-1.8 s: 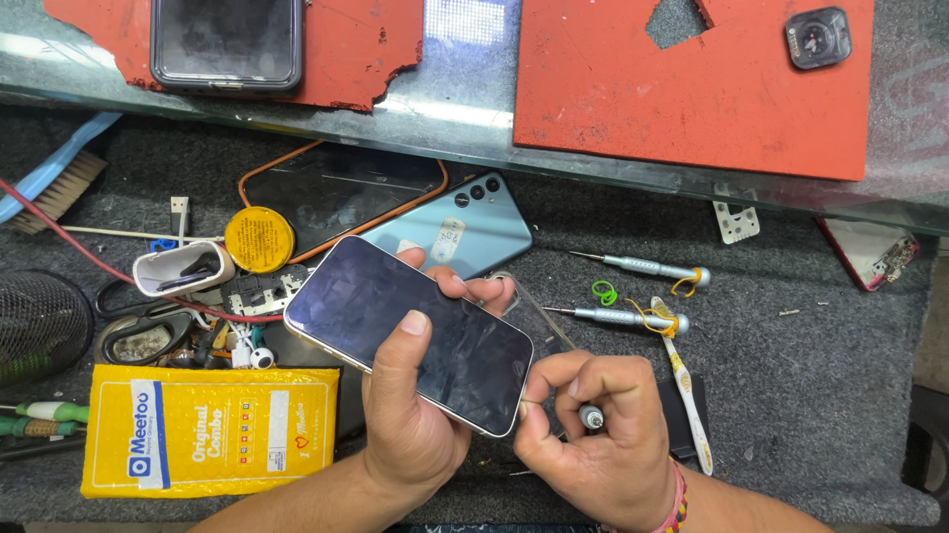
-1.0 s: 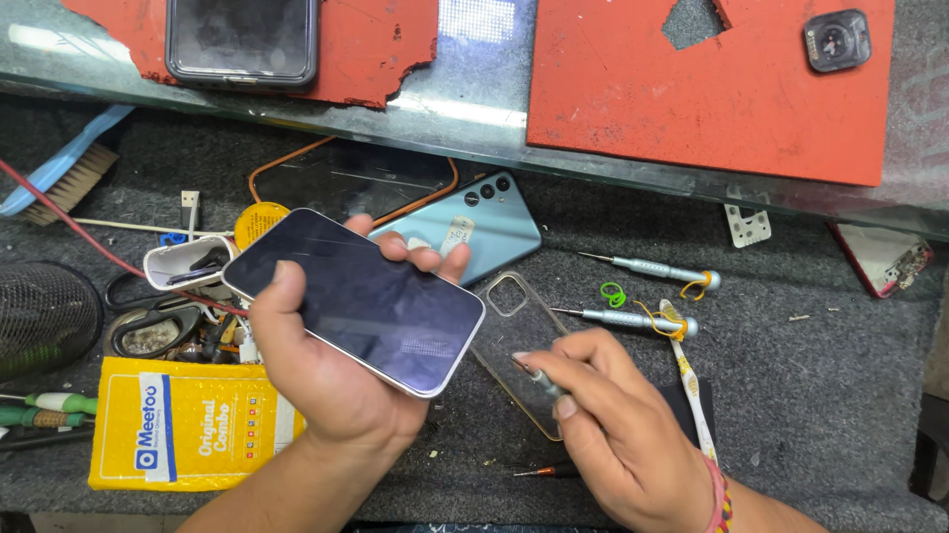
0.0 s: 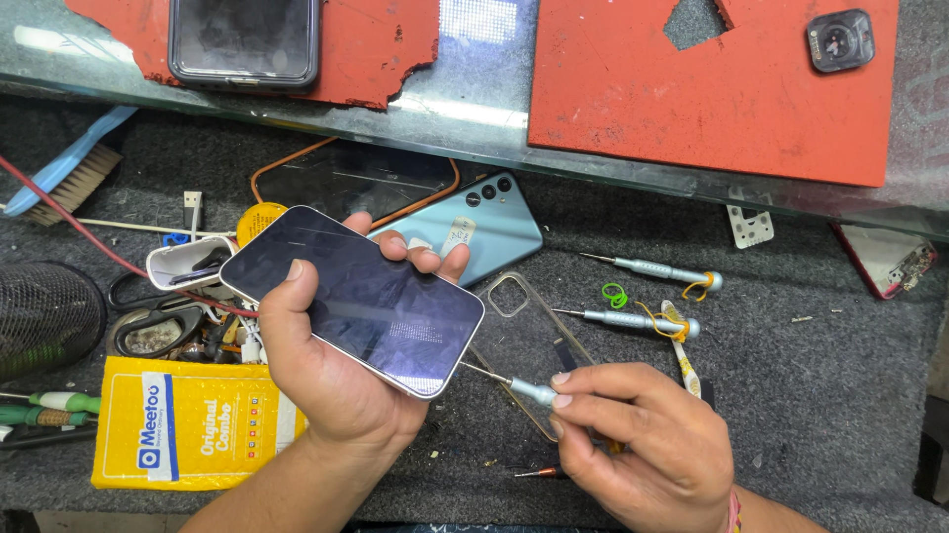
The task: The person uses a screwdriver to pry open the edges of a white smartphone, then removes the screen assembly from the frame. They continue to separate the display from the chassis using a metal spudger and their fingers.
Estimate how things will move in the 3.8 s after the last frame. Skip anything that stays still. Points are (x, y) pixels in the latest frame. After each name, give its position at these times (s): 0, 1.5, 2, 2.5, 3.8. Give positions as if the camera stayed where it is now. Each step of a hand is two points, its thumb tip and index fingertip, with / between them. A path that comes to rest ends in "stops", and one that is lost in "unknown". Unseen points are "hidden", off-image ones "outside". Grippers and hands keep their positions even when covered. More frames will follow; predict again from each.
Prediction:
white smartphone with black screen: (353, 302) (344, 298) (344, 300) (344, 300) (412, 329)
light blue precision screwdriver: (538, 394) (535, 396) (536, 395) (537, 393) (617, 275)
left hand: (299, 263)/(363, 221) (300, 269)/(356, 218) (303, 269)/(359, 222) (302, 269)/(358, 218) (367, 296)/(420, 251)
right hand: (557, 417)/(565, 399) (554, 414)/(561, 388) (558, 419)/(560, 392) (557, 418)/(562, 393) (518, 402)/(579, 428)

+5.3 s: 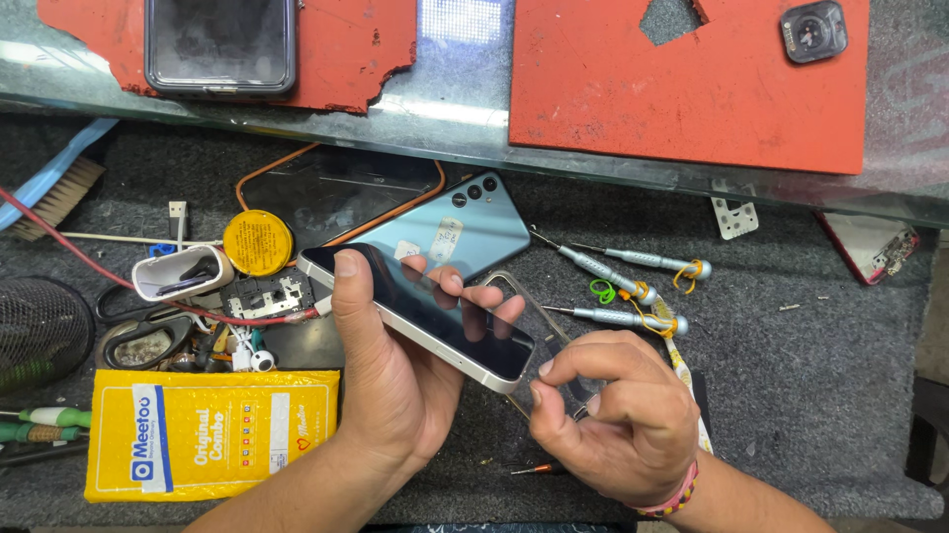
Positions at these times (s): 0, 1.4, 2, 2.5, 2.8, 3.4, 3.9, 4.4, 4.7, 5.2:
white smartphone with black screen: (417, 317) (417, 319) (419, 314) (372, 298) (349, 288) (344, 301) (346, 304) (335, 311) (336, 313) (330, 303)
light blue precision screwdriver: (614, 315) (614, 315) (614, 315) (607, 311) (623, 298) (539, 378) (537, 381) (529, 384) (534, 388) (591, 302)
left hand: (332, 263)/(419, 272) (364, 282)/(422, 271) (362, 263)/(422, 279) (293, 246)/(391, 221) (277, 247)/(375, 207) (305, 262)/(364, 222) (307, 265)/(364, 227) (307, 280)/(355, 231) (311, 285)/(357, 230) (296, 271)/(349, 226)
right hand: (530, 387)/(601, 396) (528, 382)/(609, 412) (543, 369)/(613, 402) (610, 338)/(605, 296) (627, 314)/(621, 282) (547, 398)/(562, 373) (549, 398)/(562, 375) (540, 414)/(548, 394) (544, 409)/(546, 356) (597, 330)/(612, 300)

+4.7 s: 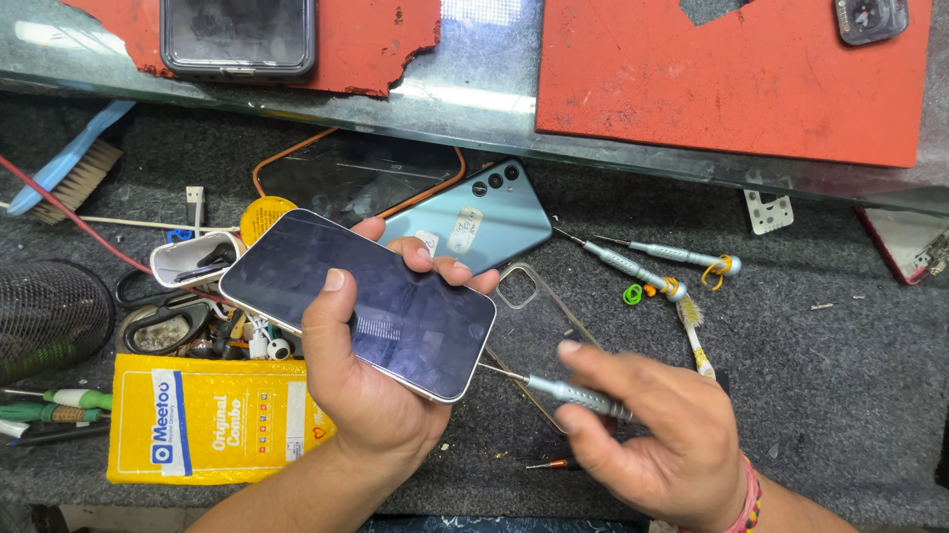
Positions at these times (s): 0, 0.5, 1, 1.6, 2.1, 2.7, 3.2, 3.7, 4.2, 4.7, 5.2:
light blue precision screwdriver: (626, 265) (626, 265) (623, 264) (576, 368) (560, 383) (563, 387) (556, 383) (550, 391) (559, 393) (556, 391) (552, 385)
light blue precision screwdriver: (560, 391) (624, 302) (724, 229) stops
left hand: (333, 276)/(380, 220) (318, 261)/(372, 216) (331, 256)/(386, 218) (330, 258)/(384, 220) (330, 264)/(387, 223) (328, 273)/(380, 221) (333, 278)/(380, 223) (343, 281)/(382, 229) (340, 276)/(383, 227) stops
right hand: (568, 410)/(573, 356) (627, 330)/(644, 299) (620, 301)/(630, 264) (598, 377)/(582, 354) (572, 399)/(570, 366) (562, 408)/(576, 362) (568, 406)/(561, 383) (554, 407)/(560, 387) (552, 413)/(571, 369) (564, 405)/(562, 375) (554, 396)/(551, 371)

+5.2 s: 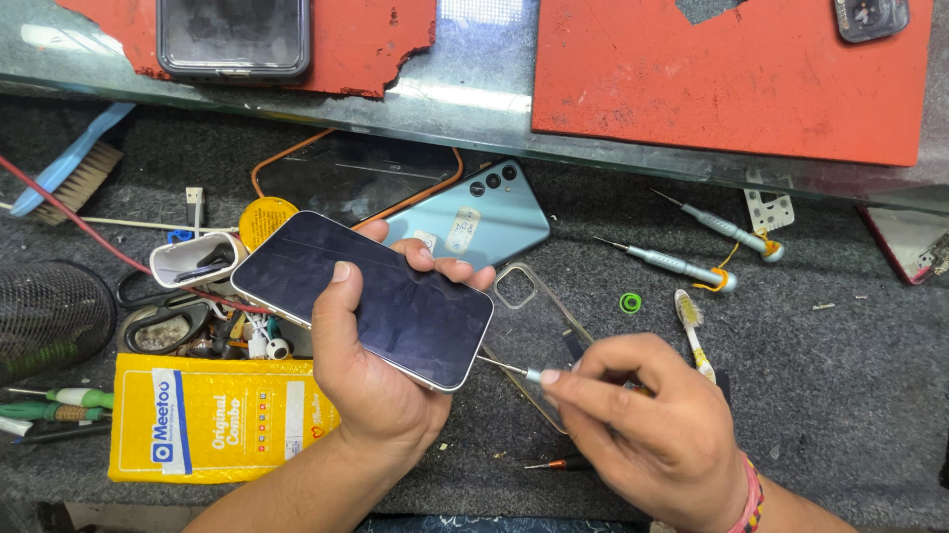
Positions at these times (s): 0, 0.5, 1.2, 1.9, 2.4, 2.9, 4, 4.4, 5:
white smartphone with black screen: (362, 301) (359, 300) (363, 302) (393, 320) (413, 323) (348, 289) (543, 404) (546, 420) (544, 423)
light blue precision screwdriver: (547, 381) (549, 381) (574, 369) (576, 394) (573, 405) (554, 347) (622, 281) stops
left hand: (338, 267)/(384, 225) (335, 269)/(381, 226) (339, 268)/(385, 227) (380, 299)/(413, 237) (403, 307)/(432, 241) (308, 256)/(364, 219) (566, 374)/(595, 332) (578, 403)/(618, 353) (573, 401)/(613, 358)
right hand: (551, 392)/(548, 366) (556, 404)/(558, 370) (579, 391)/(582, 343) (542, 410)/(559, 379) (540, 401)/(572, 386) (554, 359)/(557, 330) (589, 458)/(697, 465) (590, 412)/(694, 434) (604, 413)/(704, 448)

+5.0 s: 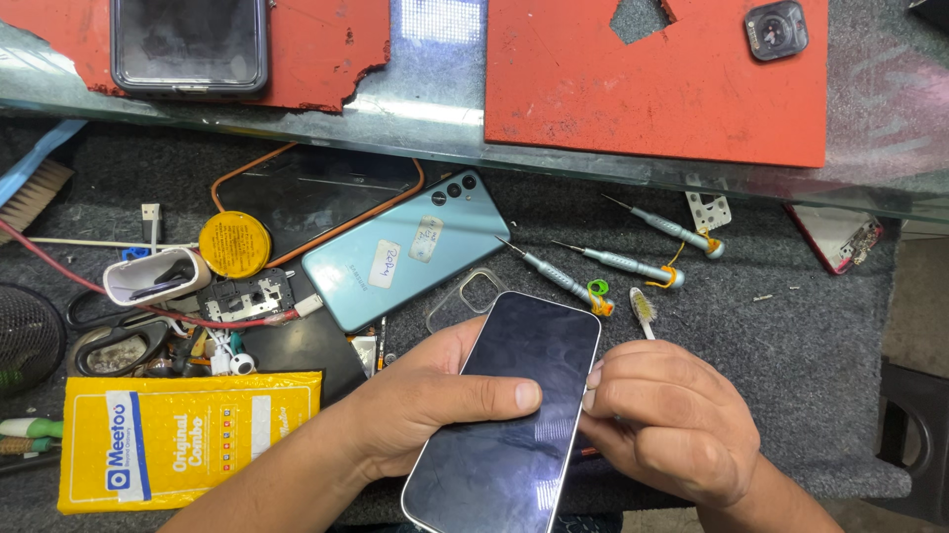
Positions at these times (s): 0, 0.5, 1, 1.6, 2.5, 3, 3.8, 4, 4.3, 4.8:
white smartphone with black screen: (503, 419) (507, 418) (509, 353) (394, 239) (464, 286) (477, 380) (520, 349) (523, 350) (518, 350) (511, 341)
clear phone case: (467, 303) (467, 303) (490, 325) (513, 347) (593, 351) (632, 346) stops
left hand: (528, 395)/(565, 354) (532, 376)/(558, 348) (511, 333)/(511, 285) (399, 258)/(389, 213) (440, 266)/(451, 244) (496, 326)/(517, 301) (466, 283)/(535, 283) (474, 286)/(541, 289) (471, 283)/(540, 291) (456, 295)/(502, 277)
right hand: (559, 406)/(646, 427) (563, 402)/(630, 440) (584, 387)/(606, 399) (562, 399)/(577, 327) (649, 347)/(661, 317) (556, 419)/(556, 387) (598, 309)/(525, 356) (592, 314)/(522, 323) (584, 314)/(514, 330) (571, 330)/(501, 339)

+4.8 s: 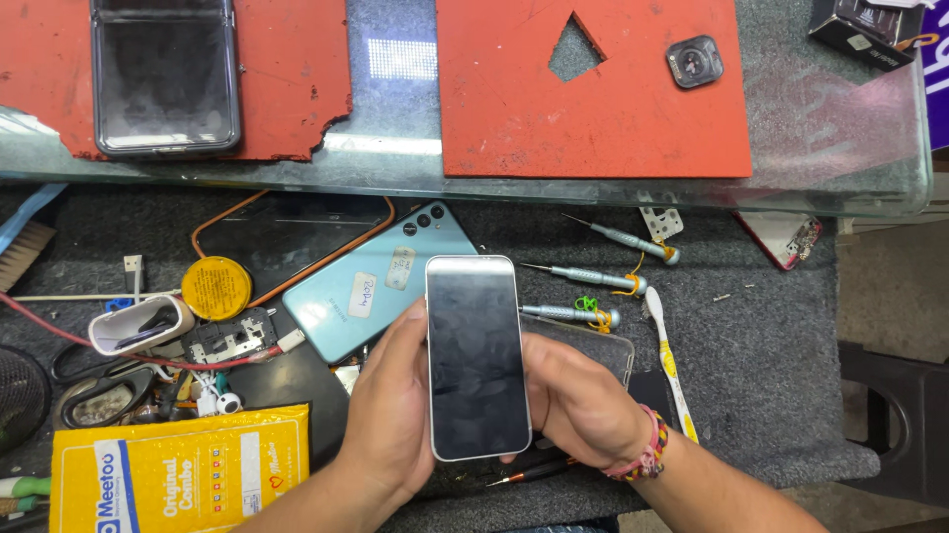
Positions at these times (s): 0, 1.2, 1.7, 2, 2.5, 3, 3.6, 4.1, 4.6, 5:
white smartphone with black screen: (477, 358) (401, 370) (407, 349) (468, 382) (486, 387) (487, 383) (496, 383) stops
clear phone case: (575, 345) (557, 361) (569, 371) (665, 331) (673, 328) stops
thin flat metal spudger: (550, 433) (550, 433) (550, 433) (550, 433) (549, 432) (568, 384) (530, 362) (529, 361) (525, 357) (521, 354)
left hand: (422, 319)/(465, 298) (424, 458)/(415, 320) (435, 430)/(411, 309) (479, 439)/(452, 336) (494, 427)/(473, 322) (517, 424)/(463, 330) (517, 425)/(468, 328) (511, 420)/(467, 335) (513, 421)/(469, 340) (513, 422)/(471, 342)
right hand: (531, 342)/(468, 357) (559, 414)/(559, 331) (576, 418)/(585, 330) (653, 380)/(693, 295) (558, 458)/(550, 432) (591, 405)/(594, 381) (551, 386)/(548, 363) (535, 395)/(537, 375) (526, 394)/(527, 373) (527, 394)/(524, 371)

